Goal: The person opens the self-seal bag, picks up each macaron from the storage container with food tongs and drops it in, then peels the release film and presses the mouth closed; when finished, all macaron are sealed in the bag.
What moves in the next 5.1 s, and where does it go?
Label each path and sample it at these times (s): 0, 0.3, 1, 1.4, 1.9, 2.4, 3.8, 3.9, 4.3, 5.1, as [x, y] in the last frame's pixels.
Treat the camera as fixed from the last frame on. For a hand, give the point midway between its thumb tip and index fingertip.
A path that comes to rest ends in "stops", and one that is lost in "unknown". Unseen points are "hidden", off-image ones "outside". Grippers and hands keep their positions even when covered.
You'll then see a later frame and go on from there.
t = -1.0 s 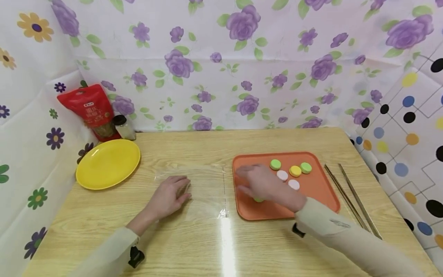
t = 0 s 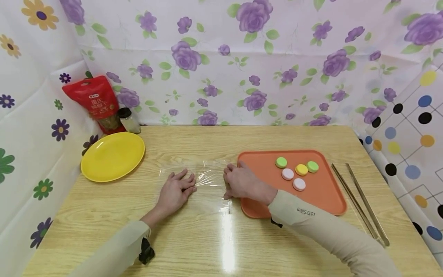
left hand: [194, 184] [193, 183] [188, 176] [189, 178] [194, 185] [193, 184] [187, 180] stops
right hand: [222, 187] [223, 189] [222, 189] [208, 190] [210, 192] unknown

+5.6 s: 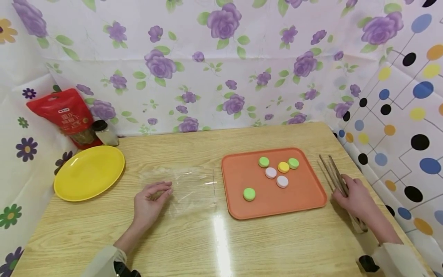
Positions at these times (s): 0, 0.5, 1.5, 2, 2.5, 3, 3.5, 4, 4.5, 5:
metal food tongs: [343, 193] [331, 186] [327, 183] [328, 183] [303, 181] [247, 185] [215, 189] [200, 194] [201, 192] [233, 190]
green macaron: [293, 163] [293, 163] [293, 163] [294, 162] [265, 167] [207, 186] [176, 200] [163, 207] stops
right hand: [332, 182] [325, 185] [317, 179] [318, 178] [292, 178] [236, 184] [206, 190] [194, 193] [194, 192] [226, 191]

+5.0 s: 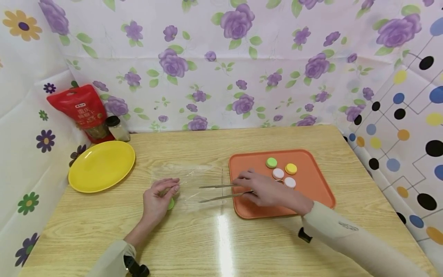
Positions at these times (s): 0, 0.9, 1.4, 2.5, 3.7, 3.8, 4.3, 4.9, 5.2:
metal food tongs: [241, 189] [325, 195] [332, 186] [331, 186] [277, 181] [268, 183] [235, 184] [215, 187] [210, 187]
yellow macaron: [291, 168] [291, 168] [291, 168] [291, 168] [235, 179] [226, 181] [195, 188] [178, 190] [169, 192]
right hand: [234, 189] [316, 192] [325, 185] [318, 182] [267, 181] [258, 182] [226, 184] [208, 186] [203, 186]

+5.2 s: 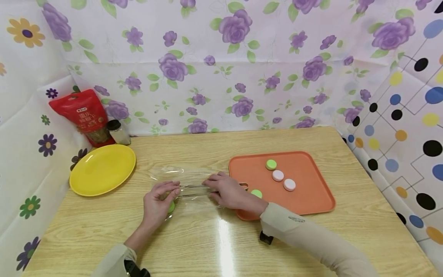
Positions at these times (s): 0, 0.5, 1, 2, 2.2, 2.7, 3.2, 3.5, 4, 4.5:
metal food tongs: [210, 189] [211, 190] [245, 192] [335, 201] [337, 203] [337, 204] [334, 201] [335, 201] [327, 197] [301, 190]
pale pink macaron: [289, 185] [289, 185] [289, 185] [289, 185] [289, 185] [289, 185] [289, 184] [289, 185] [281, 183] [258, 181]
right hand: [204, 188] [205, 188] [238, 192] [320, 198] [324, 200] [326, 200] [322, 198] [322, 197] [316, 193] [291, 188]

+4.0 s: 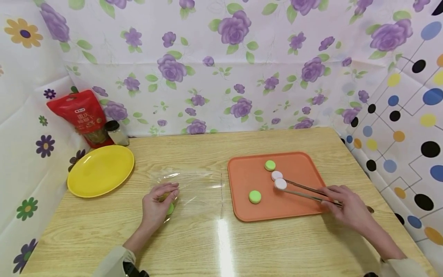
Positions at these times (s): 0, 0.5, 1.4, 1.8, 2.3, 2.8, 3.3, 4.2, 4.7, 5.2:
metal food tongs: [325, 198] [299, 191] [232, 188] [220, 188] [210, 188] [215, 189] [249, 193] [302, 204] [302, 206] [298, 204]
pale pink macaron: [280, 184] [257, 181] [194, 185] [183, 184] [175, 180] stops
right hand: [314, 194] [290, 189] [225, 186] [213, 187] [204, 186] [209, 188] [242, 192] [294, 202] [293, 204] [288, 202]

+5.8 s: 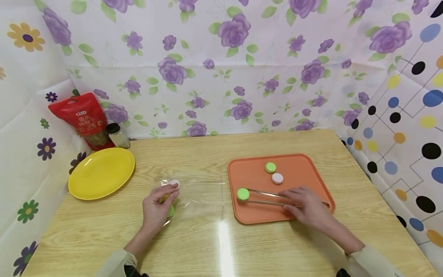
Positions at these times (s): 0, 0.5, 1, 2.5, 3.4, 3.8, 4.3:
metal food tongs: [286, 200] [252, 194] [228, 197] [245, 195] [312, 191] [322, 190] [319, 190]
green macaron: [243, 195] [211, 195] [189, 204] [181, 208] stops
right hand: [277, 198] [244, 195] [223, 196] [238, 195] [303, 189] [312, 188] [308, 187]

